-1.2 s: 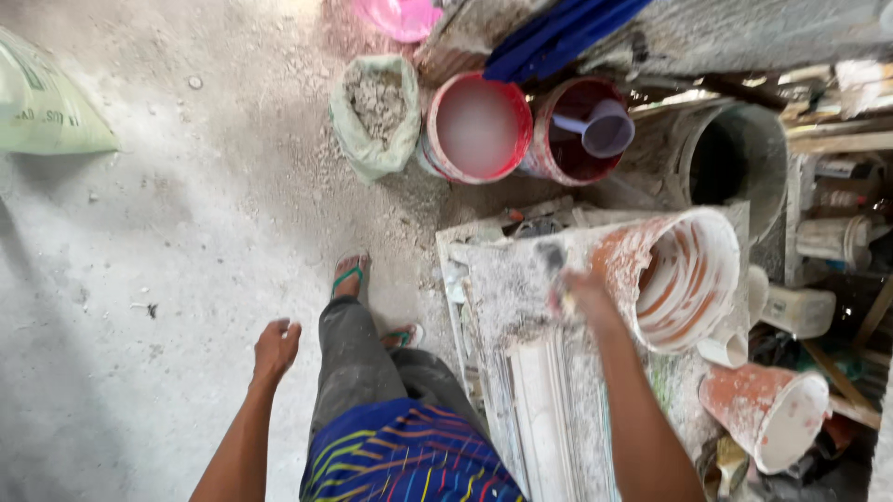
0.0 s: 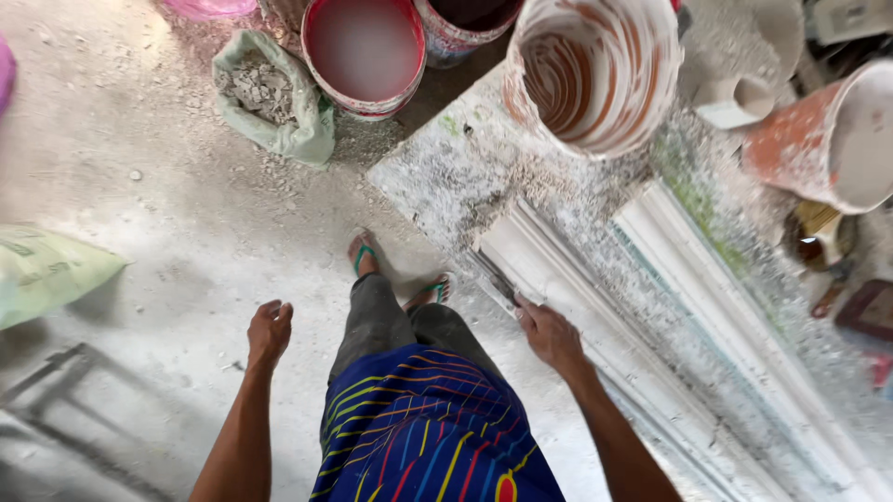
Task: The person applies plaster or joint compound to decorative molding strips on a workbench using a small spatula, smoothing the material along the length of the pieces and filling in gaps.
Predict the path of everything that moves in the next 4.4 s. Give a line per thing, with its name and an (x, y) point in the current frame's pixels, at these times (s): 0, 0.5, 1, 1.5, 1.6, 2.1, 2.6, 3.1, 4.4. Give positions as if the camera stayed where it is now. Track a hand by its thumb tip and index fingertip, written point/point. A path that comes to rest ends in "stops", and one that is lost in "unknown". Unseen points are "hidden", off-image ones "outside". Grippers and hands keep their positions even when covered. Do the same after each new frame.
small metal spatula: (502, 283) (500, 269) (504, 271) (487, 263) (501, 293) (577, 336) (562, 322) (526, 288) (413, 189)
left hand: (291, 307)/(284, 306) (317, 370)/(302, 366) (320, 353)/(305, 346) (345, 344)/(327, 333) (336, 347)/(318, 336) (343, 347)/(327, 337) (344, 342)/(326, 333) (332, 338)/(314, 328) (287, 125)/(281, 126)
right hand: (524, 320)/(521, 302) (514, 301)/(510, 283) (515, 305)/(512, 295) (492, 296)/(492, 282) (517, 328)/(506, 307) (583, 357)/(582, 365) (564, 342)/(561, 353) (529, 310)/(529, 325) (397, 178)/(397, 181)

